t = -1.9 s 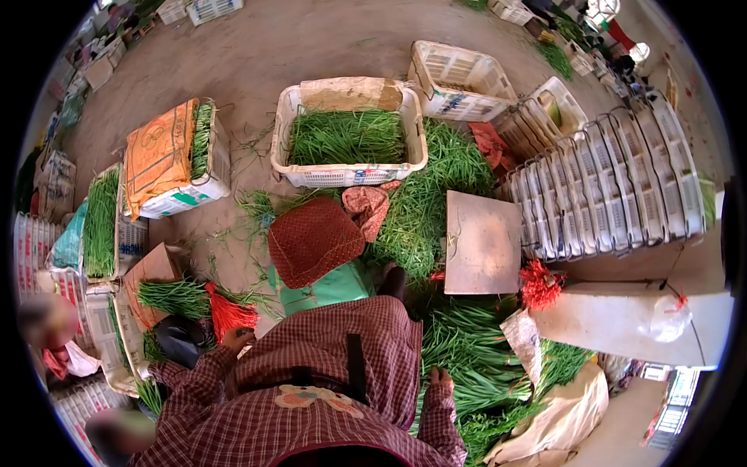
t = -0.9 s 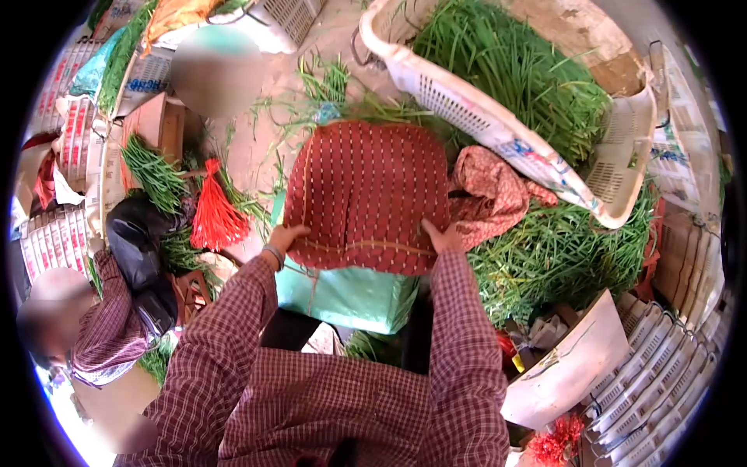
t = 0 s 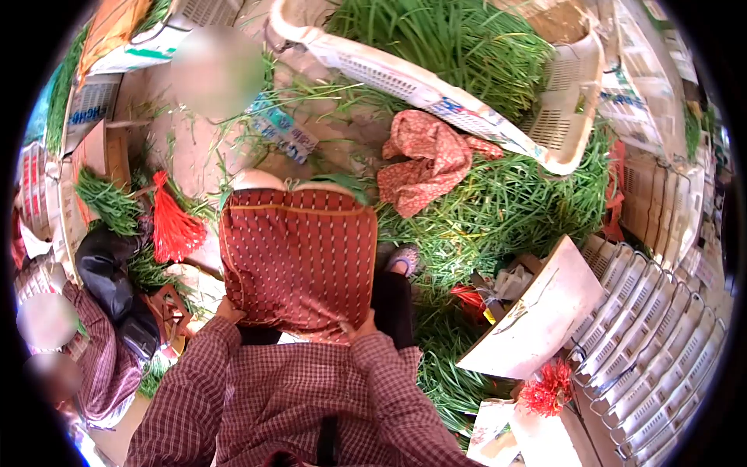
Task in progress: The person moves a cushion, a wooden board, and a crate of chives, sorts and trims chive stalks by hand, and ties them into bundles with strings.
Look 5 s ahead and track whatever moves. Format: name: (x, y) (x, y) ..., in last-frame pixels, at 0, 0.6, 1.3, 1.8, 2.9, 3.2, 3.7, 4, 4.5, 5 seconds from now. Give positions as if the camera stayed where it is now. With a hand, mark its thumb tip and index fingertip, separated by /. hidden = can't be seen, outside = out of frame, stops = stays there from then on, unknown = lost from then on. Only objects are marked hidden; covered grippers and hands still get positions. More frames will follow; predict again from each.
dark red patterned seat cushion: (299, 262) (320, 254) (613, 340) (613, 340) hidden hidden hidden hidden hidden hidden
red floral cloth: (425, 161) (430, 160) (580, 249) (689, 364) (436, 205) (431, 201) (445, 233) stops
left hand: (245, 314)/(230, 296) (340, 275)/(331, 241) (534, 306)/(565, 241) (696, 353)/(703, 314) (336, 171)/(332, 160) (332, 166)/(328, 158) (342, 144)/(341, 138) (392, 131)/(398, 126) (589, 275)/(599, 246) (562, 249)/(558, 228)
right hand: (340, 322)/(361, 303) (457, 171)/(466, 181) (572, 335)/(561, 317) (642, 436)/(659, 405) (482, 259)/(479, 248) (475, 257)/(481, 245) (448, 380)/(447, 370) (420, 342)/(421, 336) (485, 365)/(489, 363) (492, 366)/(497, 363)

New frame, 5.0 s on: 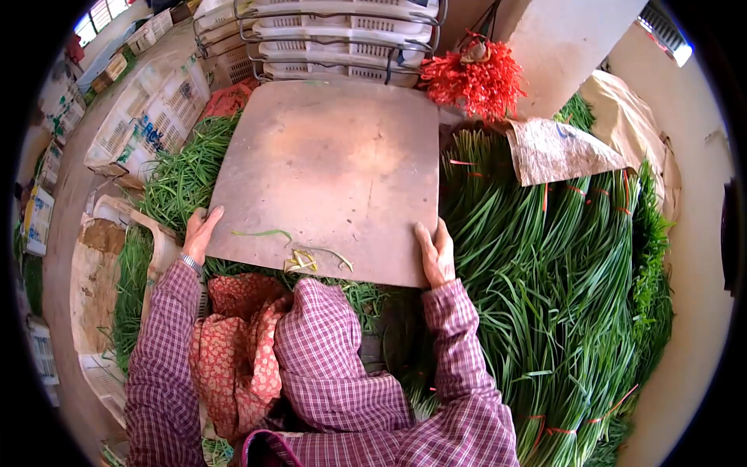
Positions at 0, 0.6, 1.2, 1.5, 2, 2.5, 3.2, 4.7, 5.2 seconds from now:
square wooden board: (330, 177) (328, 163) (325, 171) (326, 170) (327, 162) (324, 163) stops
white plastic crate of chives: (123, 292) (123, 292) (123, 292) (123, 292) (123, 292) (123, 292) (118, 330) (124, 316) (124, 319)
red tying string: hidden hidden hidden hidden (396, 290) (495, 260) (276, 148) (304, 178) (304, 178)
bunch of green chives: hidden hidden hidden hidden hidden hidden hidden (161, 340) (98, 346)
left hand: (220, 208)/(215, 213) (218, 194)/(212, 199) (220, 192)/(203, 197) (217, 190)/(205, 200) (220, 190)/(205, 200) (215, 204)/(204, 207) (157, 399)/(141, 389) (166, 345)/(157, 328) (103, 349)/(97, 331)
right hand: (420, 228)/(423, 213) (441, 199)/(421, 194) (401, 229)/(398, 230) (404, 242)/(401, 244) (406, 278)/(405, 283) (474, 250)/(463, 245) (159, 218)/(158, 206) (128, 278)/(131, 275) (126, 279)/(134, 274)

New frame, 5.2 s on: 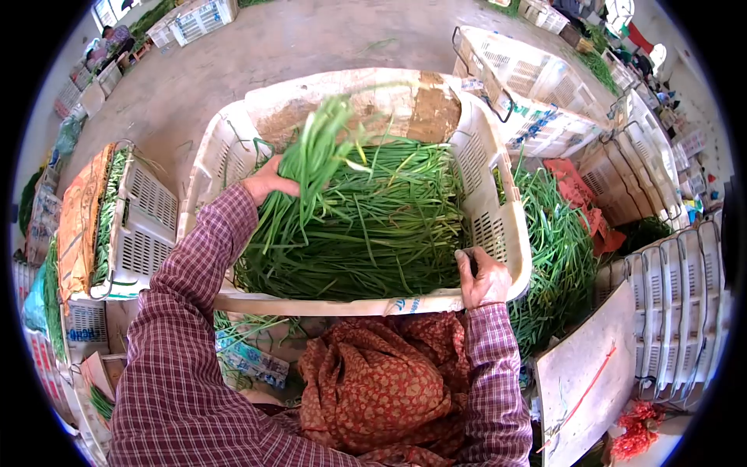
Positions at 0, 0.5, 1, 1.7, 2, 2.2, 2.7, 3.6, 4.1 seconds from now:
bunch of green chives: (298, 175) (199, 101) outside outside outside (355, 459) (337, 411) (321, 433) (310, 403)
left hand: (303, 194)/(318, 162) outside outside/(421, 363) outside outside outside/(334, 443) (277, 458)/(322, 423) outside/(303, 456) (274, 440)/(302, 429)
right hand: (461, 253)/(468, 259) (465, 258)/(497, 217) outside unknown

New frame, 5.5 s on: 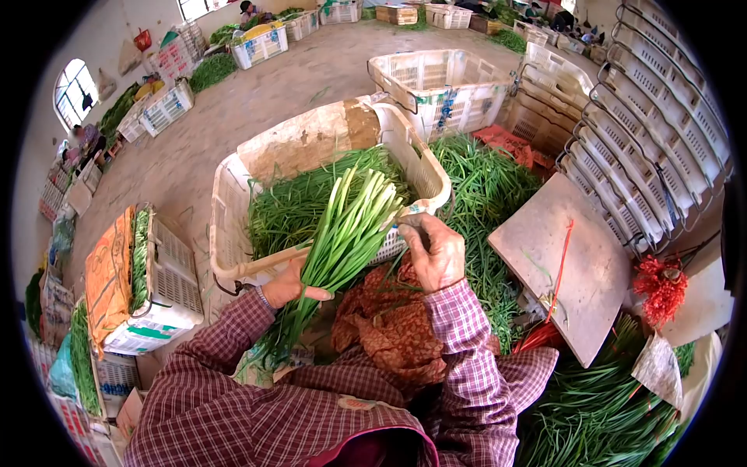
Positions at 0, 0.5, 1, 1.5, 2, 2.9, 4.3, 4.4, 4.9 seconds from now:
bunch of green chives: (327, 259) (332, 257) (313, 240) (313, 239) (309, 243) (311, 247) (312, 249) (310, 249) (318, 215)
left hand: (331, 299)/(336, 252) (332, 296)/(335, 249) (298, 256)/(315, 211) (294, 246)/(330, 212) (278, 243)/(319, 215) (290, 240)/(335, 224) (284, 250)/(323, 221) (279, 249)/(317, 221) (303, 240)/(302, 195)
right hand: (402, 228)/(406, 220) (415, 223)/(418, 222) (452, 221)/(454, 215) (385, 256)/(403, 254) (438, 245)/(449, 233) (390, 247)/(403, 246) (393, 242)/(410, 246) (416, 240)/(425, 244) (372, 274)/(408, 230)

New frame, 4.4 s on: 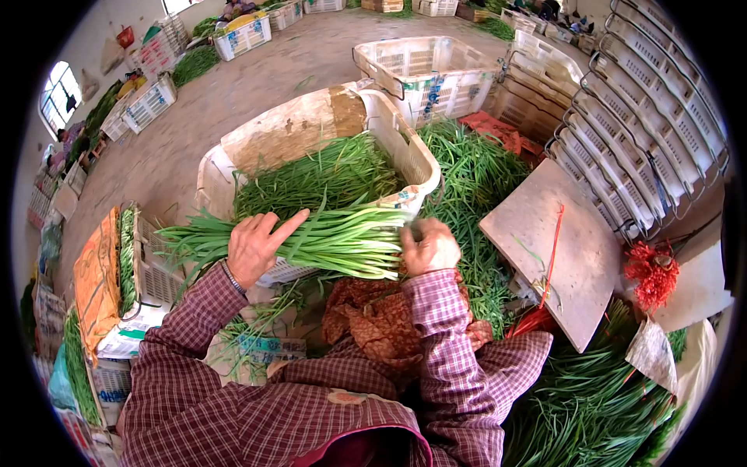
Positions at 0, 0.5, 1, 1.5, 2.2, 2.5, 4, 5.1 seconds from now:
bunch of green chives: (298, 241) (305, 204) (410, 255) (385, 259) (376, 258) (355, 264) (353, 245) (334, 213)
left hand: (265, 242)/(304, 211) (290, 231)/(288, 184) (352, 306)/(365, 259) (365, 182)/(360, 171) (313, 176)/(331, 176) (347, 194)/(367, 173) (288, 111)/(300, 112) (273, 69)/(287, 71)
right hand: (407, 227)/(416, 231) (363, 263)/(398, 217) (418, 237)/(397, 233) (397, 252)/(366, 249) (369, 262)/(361, 246) (348, 284)/(349, 244) (528, 176)/(523, 178) (414, 150)/(417, 153)

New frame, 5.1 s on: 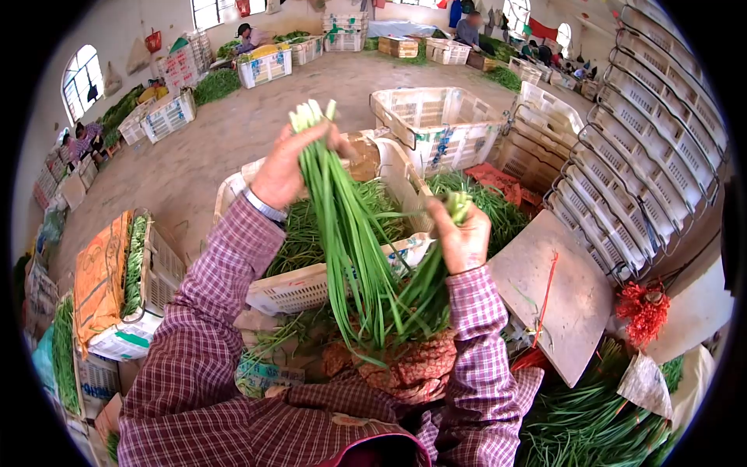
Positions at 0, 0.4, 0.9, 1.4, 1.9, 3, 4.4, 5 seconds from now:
bunch of green chives: (362, 251) (299, 216) (372, 264) (391, 273) (405, 289) (370, 227) (396, 284) (385, 276)
left hand: (325, 121)/(334, 124) (256, 98)/(276, 93) (369, 150)/(380, 162) (396, 165)/(417, 170) (424, 213)/(432, 197) (354, 148)/(354, 133) (414, 227)/(425, 212) (411, 228)/(411, 210)
right hand: (431, 203)/(433, 206) (503, 191)/(498, 182) (403, 173)/(403, 168) (408, 169)/(418, 153) (404, 193)/(409, 172) (376, 314)/(378, 301) (495, 229)/(480, 221) (400, 275)/(413, 266)

